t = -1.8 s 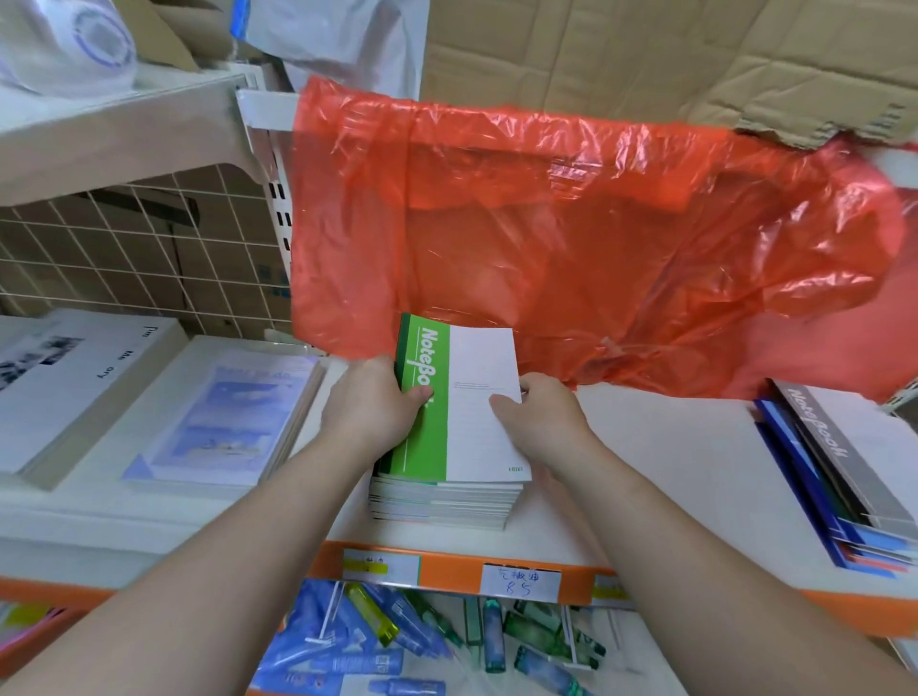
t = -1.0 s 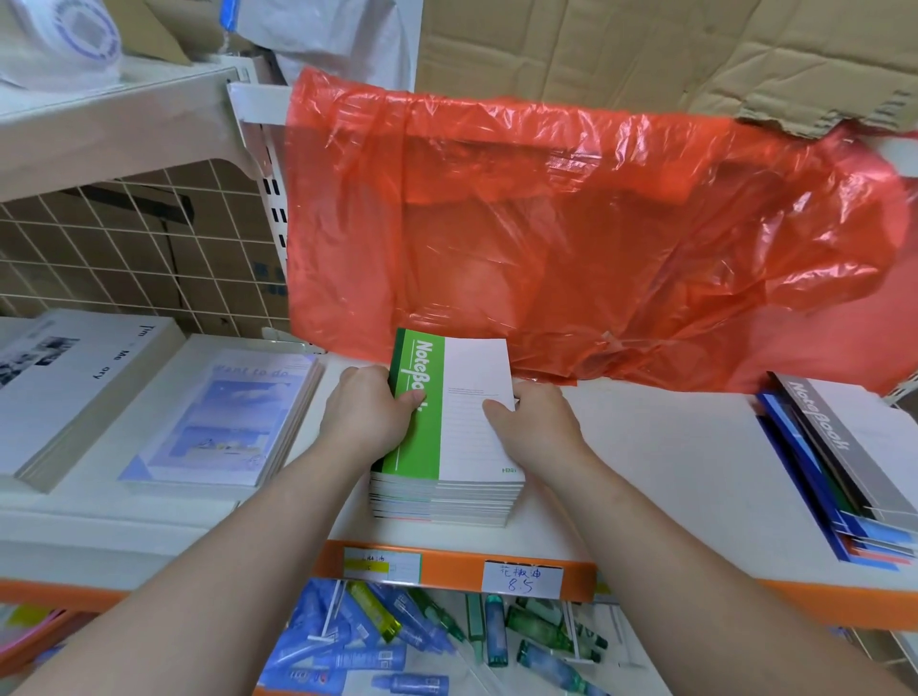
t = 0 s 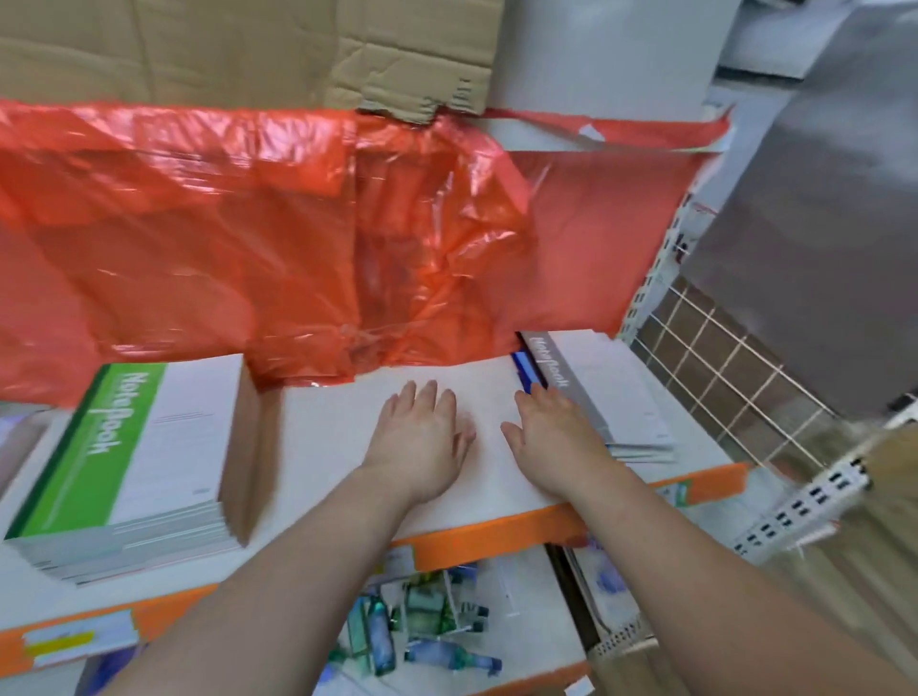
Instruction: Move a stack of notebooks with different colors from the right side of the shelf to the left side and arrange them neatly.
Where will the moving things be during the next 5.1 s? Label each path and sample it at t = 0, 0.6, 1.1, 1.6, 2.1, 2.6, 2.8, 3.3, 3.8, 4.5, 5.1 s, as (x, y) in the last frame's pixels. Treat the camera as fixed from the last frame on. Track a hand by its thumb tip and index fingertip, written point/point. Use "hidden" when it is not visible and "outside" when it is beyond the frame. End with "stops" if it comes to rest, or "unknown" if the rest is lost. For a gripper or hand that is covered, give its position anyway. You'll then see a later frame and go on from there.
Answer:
gray and white notebook: (594, 385) (593, 384) (517, 373) (483, 398) (487, 403) hidden hidden hidden hidden hidden hidden
gray and white notebook: hidden hidden (606, 382) (606, 382) (550, 368) (489, 396) (486, 395) (486, 395) hidden hidden hidden
green and white notebook: hidden hidden hidden hidden hidden (608, 383) (605, 384) (573, 373) (473, 401) (479, 402) (403, 402)
pink and white notebook: hidden hidden hidden hidden hidden hidden hidden hidden (609, 386) (571, 382) (449, 390)
left hand: (467, 427)/(443, 395) (490, 414)/(468, 387) (493, 361)/(501, 386) (445, 401)/(464, 378) (459, 398)/(475, 379) (452, 399)/(461, 379) (449, 397)/(461, 379) (450, 394)/(464, 376) (438, 399)/(440, 389) (440, 397)/(444, 385) (415, 394)/(412, 374)
right hand: (504, 418)/(519, 398) (565, 419)/(565, 403) (514, 402)/(505, 374) (559, 426)/(579, 409) (553, 406)/(549, 396) (558, 418)/(582, 407) (570, 438)/(584, 412) (560, 410)/(560, 395) (539, 413)/(550, 390) (549, 408)/(548, 395) (480, 390)/(485, 370)

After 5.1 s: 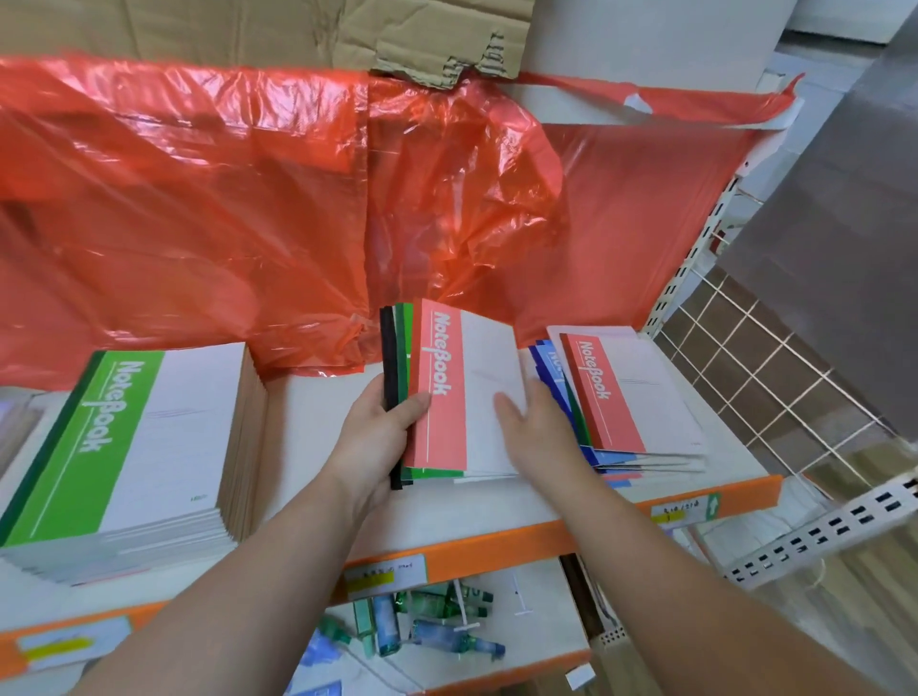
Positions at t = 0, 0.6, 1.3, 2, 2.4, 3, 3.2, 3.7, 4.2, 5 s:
pink and white notebook: (463, 390) (450, 388) (450, 387) (293, 397) (174, 402) (180, 418) (184, 419) (187, 423) (157, 429) (157, 429)
left hand: (427, 393)/(423, 371) (423, 391)/(417, 361) (418, 387)/(410, 366) (232, 381)/(203, 381) (68, 393)/(57, 402) (82, 407)/(60, 421) (84, 411)/(60, 426) (92, 413)/(61, 417) (382, 420)/(365, 377) (538, 425)/(515, 388)
right hand: (497, 391)/(502, 368) (475, 381)/(482, 368) (477, 395)/(485, 378) (338, 387)/(313, 387) (217, 395)/(198, 405) (201, 400)/(224, 409) (204, 402)/(227, 411) (204, 401)/(235, 416) (418, 425)/(436, 383) (583, 442)/(591, 419)

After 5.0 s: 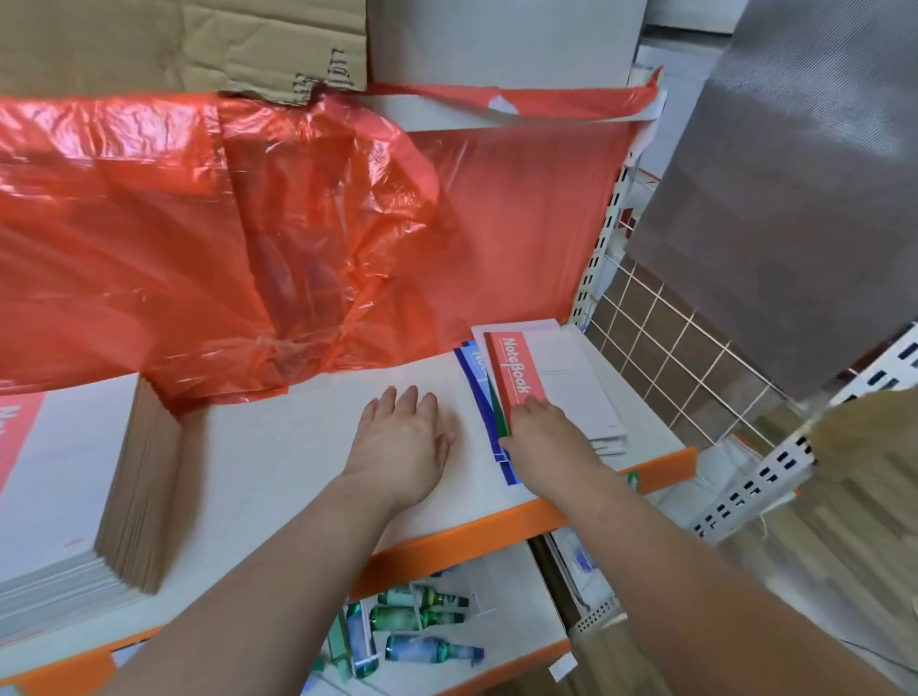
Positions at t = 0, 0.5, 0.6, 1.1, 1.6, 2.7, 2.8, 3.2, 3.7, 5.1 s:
pink and white notebook: (551, 382) (442, 387) (436, 394) (415, 370) (411, 397) (90, 437) (88, 448) (88, 457) (92, 462) (110, 433)
left hand: (452, 427)/(431, 392) (415, 399)/(421, 396) (396, 414)/(406, 391) (358, 392)/(365, 371) (346, 421)/(357, 411) outside outside outside outside (505, 406)/(484, 398)
right hand: (504, 438)/(512, 415) (406, 452)/(411, 442) (409, 449)/(409, 436) (454, 387)/(452, 382) (449, 419)/(448, 412) (99, 443)/(122, 434) (91, 451)/(114, 447) (75, 469)/(113, 468) (77, 472)/(105, 463) (541, 403)/(542, 378)

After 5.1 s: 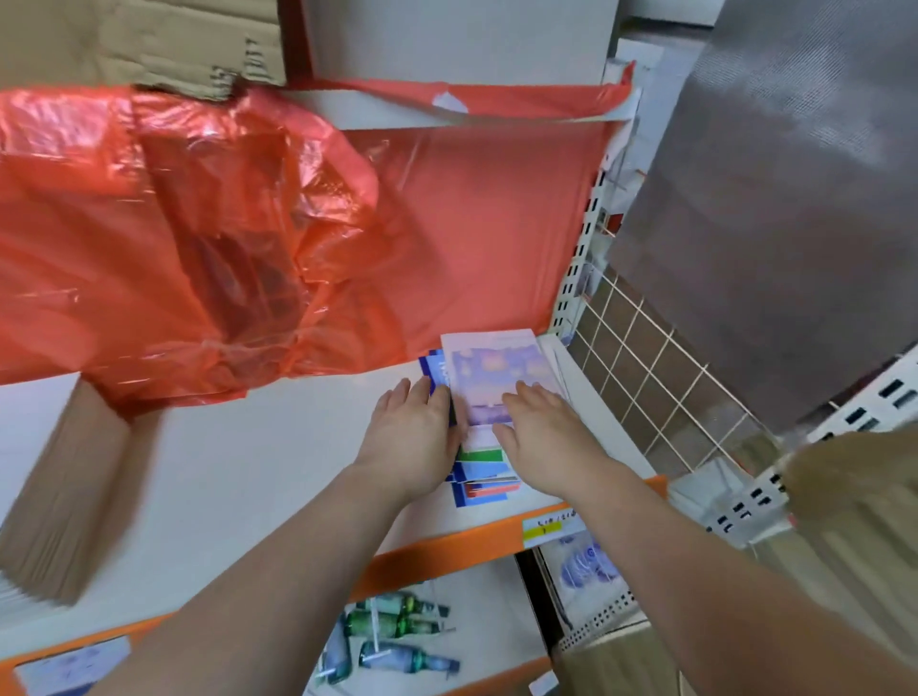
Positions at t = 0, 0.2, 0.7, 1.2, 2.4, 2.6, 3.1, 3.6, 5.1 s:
purple illustrated notebooks: (495, 379) (495, 379) (502, 381) (500, 389) outside outside outside outside outside
left hand: (457, 423)/(438, 412) (466, 412)/(446, 399) (469, 404)/(452, 402) (462, 390)/(456, 400) outside outside outside outside outside
right hand: (496, 421)/(504, 394) (505, 410)/(511, 384) (524, 404)/(553, 392) (536, 378)/(530, 370) outside outside outside outside outside

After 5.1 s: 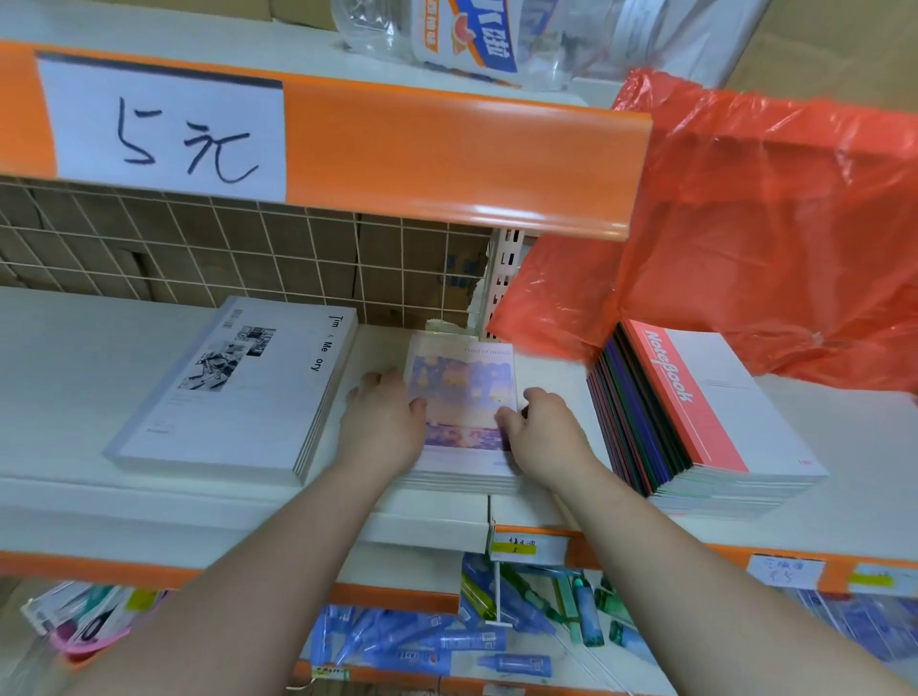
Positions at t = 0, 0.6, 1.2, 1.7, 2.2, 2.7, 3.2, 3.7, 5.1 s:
purple illustrated notebooks: (462, 405) (422, 391) (422, 391) hidden hidden hidden hidden hidden hidden
green and white notebook: hidden outside outside outside outside outside outside outside (854, 514)
left hand: (415, 397)/(399, 392) (576, 393)/(546, 360) outside/(865, 439) outside outside/(916, 413) outside/(917, 411) outside outside (916, 445)/(910, 425)
right hand: (502, 407)/(519, 414) (588, 398)/(593, 354) outside outside outside outside outside outside outside

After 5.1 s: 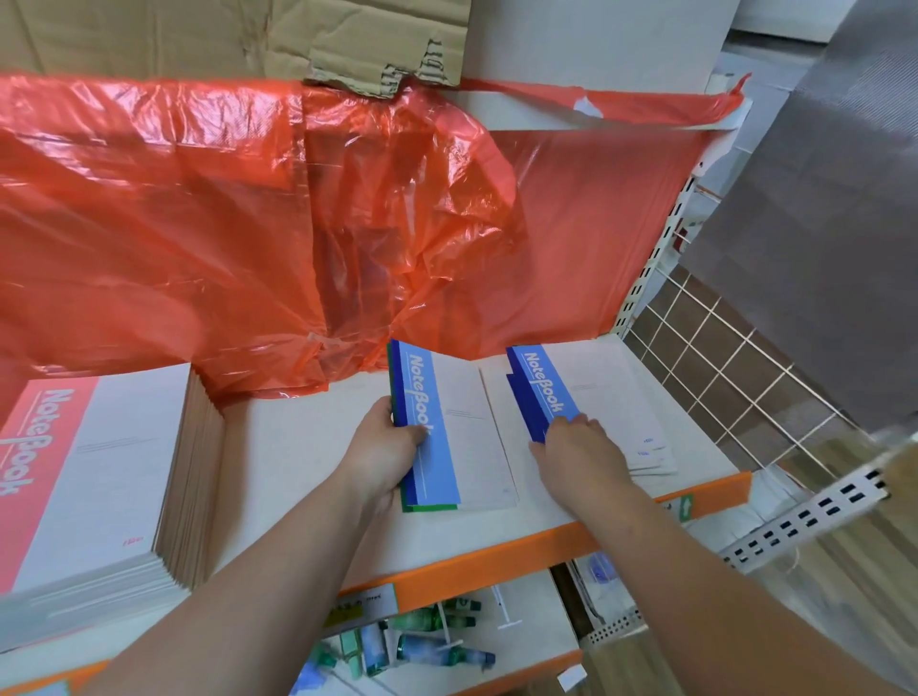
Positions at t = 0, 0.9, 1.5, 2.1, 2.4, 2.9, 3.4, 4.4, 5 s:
green and white notebook: (427, 507) (425, 503) (414, 506) (417, 504) (406, 513) hidden hidden hidden hidden
blue and white notebook: (450, 428) (448, 471) (446, 502) hidden hidden hidden hidden hidden hidden
blue and white notebook: (585, 399) (452, 407) (449, 422) hidden hidden hidden hidden hidden hidden
blue and white notebook: hidden (588, 408) (585, 402) (467, 397) (440, 415) (426, 379) (439, 404) (231, 422) outside
left hand: (419, 432)/(422, 408) (432, 410)/(429, 407) (412, 421)/(409, 405) (422, 402)/(423, 399) (407, 419)/(404, 405) (397, 402)/(383, 373) (414, 404)/(401, 382) (199, 412)/(162, 403) (3, 445)/outside
right hand: (531, 438)/(558, 425) (433, 454)/(440, 454) (546, 455)/(556, 424) (458, 439)/(460, 432) (460, 429)/(458, 406) (469, 396)/(466, 378) (467, 414)/(472, 395) (308, 406)/(320, 392) (115, 441)/(151, 443)

